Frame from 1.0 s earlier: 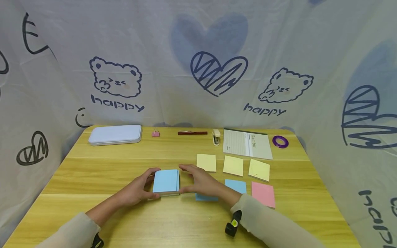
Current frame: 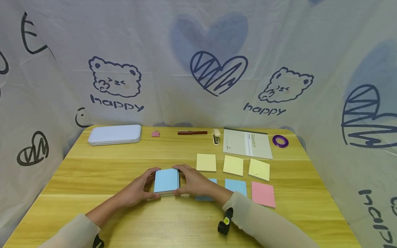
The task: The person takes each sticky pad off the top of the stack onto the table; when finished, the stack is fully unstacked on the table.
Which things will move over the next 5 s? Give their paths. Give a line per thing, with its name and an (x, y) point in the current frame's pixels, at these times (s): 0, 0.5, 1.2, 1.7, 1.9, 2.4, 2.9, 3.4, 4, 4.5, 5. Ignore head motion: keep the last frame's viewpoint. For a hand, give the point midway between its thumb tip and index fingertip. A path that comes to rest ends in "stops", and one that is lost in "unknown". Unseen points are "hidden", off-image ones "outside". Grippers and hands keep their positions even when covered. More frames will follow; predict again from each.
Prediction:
blue sticky pad: (166, 180) (171, 178) (205, 171) (243, 172) (260, 171) (287, 171) stops
right hand: (172, 176) (176, 174) (209, 169) (245, 169) (261, 168) (285, 169) (286, 170) (259, 168) (208, 175) (179, 176) (173, 178)

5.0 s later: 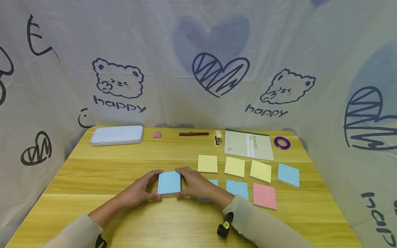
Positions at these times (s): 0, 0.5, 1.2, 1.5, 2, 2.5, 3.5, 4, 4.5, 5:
blue sticky pad: (169, 183) (175, 180) (206, 176) (236, 180) (294, 197) (296, 203) stops
right hand: (175, 179) (179, 176) (210, 173) (239, 178) (293, 194) (296, 195) (224, 180) (191, 177) (177, 178) (175, 180)

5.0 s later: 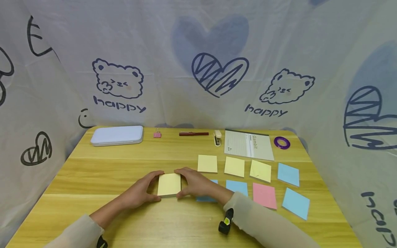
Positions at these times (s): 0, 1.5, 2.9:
yellow sticky pad: (169, 184) (188, 181) (213, 220)
right hand: (175, 180) (192, 178) (214, 213)

